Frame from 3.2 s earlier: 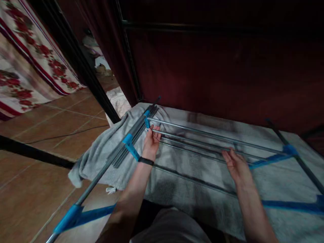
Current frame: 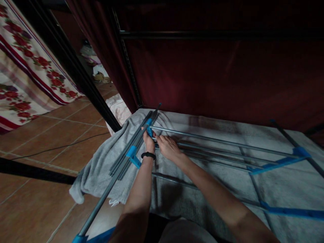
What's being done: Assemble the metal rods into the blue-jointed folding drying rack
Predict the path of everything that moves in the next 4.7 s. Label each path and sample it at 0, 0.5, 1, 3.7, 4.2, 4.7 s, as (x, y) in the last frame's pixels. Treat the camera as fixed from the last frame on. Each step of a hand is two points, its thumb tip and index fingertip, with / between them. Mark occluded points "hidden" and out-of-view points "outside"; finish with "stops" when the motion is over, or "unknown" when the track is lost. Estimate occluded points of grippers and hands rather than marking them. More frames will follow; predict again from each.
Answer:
blue-jointed metal drying rack: (210, 157) (210, 155) (210, 154) (197, 155) (205, 159) (208, 157)
right hand: (161, 143)/(155, 137) (157, 140)/(153, 136) (158, 141)/(153, 136) (198, 162)/(191, 154) (224, 172)/(220, 161) (220, 163)/(215, 154)

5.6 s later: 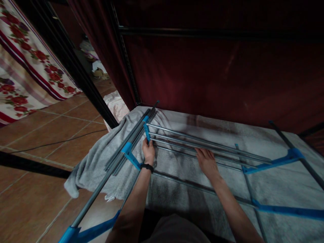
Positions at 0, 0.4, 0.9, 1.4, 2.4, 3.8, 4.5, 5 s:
blue-jointed metal drying rack: (204, 155) (204, 155) (203, 155) (204, 155) (193, 155) (193, 154) (190, 153) (189, 151)
right hand: (198, 156)/(195, 150) (190, 153)/(183, 146) (189, 152)/(183, 147) (188, 152)/(183, 147) (184, 151)/(182, 146) (202, 158)/(198, 150) (243, 177)/(247, 170) (243, 176)/(244, 170)

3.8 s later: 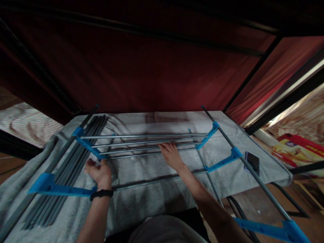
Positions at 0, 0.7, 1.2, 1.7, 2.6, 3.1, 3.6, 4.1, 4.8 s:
left hand: (104, 159)/(96, 157) (149, 156)/(151, 153) (149, 155)/(151, 153) (148, 155)/(150, 153) (149, 156)/(151, 154) (151, 155)/(150, 155) stops
right hand: (163, 153)/(158, 146) (198, 154)/(199, 148) (197, 154)/(197, 149) (197, 154)/(197, 149) (196, 154)/(196, 149) (196, 154)/(197, 149) (196, 155)/(197, 152) (197, 152)/(197, 151) (196, 152)/(196, 150)

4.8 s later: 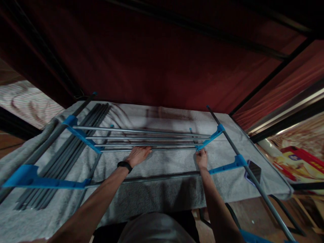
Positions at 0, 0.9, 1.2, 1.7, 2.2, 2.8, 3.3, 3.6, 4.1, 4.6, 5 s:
left hand: (151, 151)/(150, 152) (151, 150)/(150, 152) (151, 149)/(149, 153) (150, 152)/(147, 153) (150, 152)/(146, 153) (149, 151)/(148, 149) (172, 141)/(176, 134) (165, 136)/(170, 132) (167, 133)/(172, 128) stops
right hand: (197, 153)/(197, 152) (197, 153)/(197, 151) (197, 153)/(197, 152) (197, 154)/(198, 154) (197, 154)/(198, 153) (197, 153)/(197, 151) (197, 153)/(198, 152) (197, 152)/(199, 149) (211, 135)/(216, 129) (212, 135)/(214, 129) (211, 136)/(213, 130)

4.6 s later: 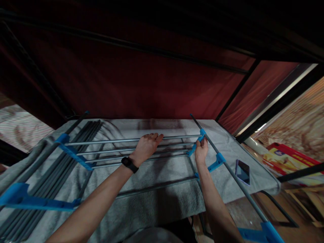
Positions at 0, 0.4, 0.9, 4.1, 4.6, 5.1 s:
left hand: (159, 141)/(162, 138) (158, 141)/(161, 138) (159, 142)/(161, 140) (134, 167)/(138, 160) (138, 163)/(140, 161) (138, 163)/(140, 162)
right hand: (198, 140)/(200, 134) (197, 141)/(199, 135) (196, 142)/(198, 139) (189, 160)/(188, 154) stops

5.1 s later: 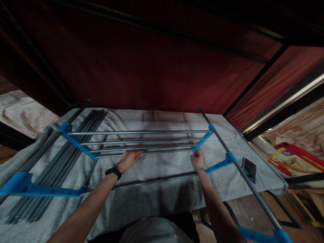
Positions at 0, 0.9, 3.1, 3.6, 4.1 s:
blue-jointed metal drying rack: (149, 150) (149, 150) (158, 151) (150, 151) (149, 150)
left hand: (142, 155)/(144, 153) (143, 154)/(144, 153) (137, 156)/(135, 159) (136, 154)/(136, 153) (140, 161)/(146, 157)

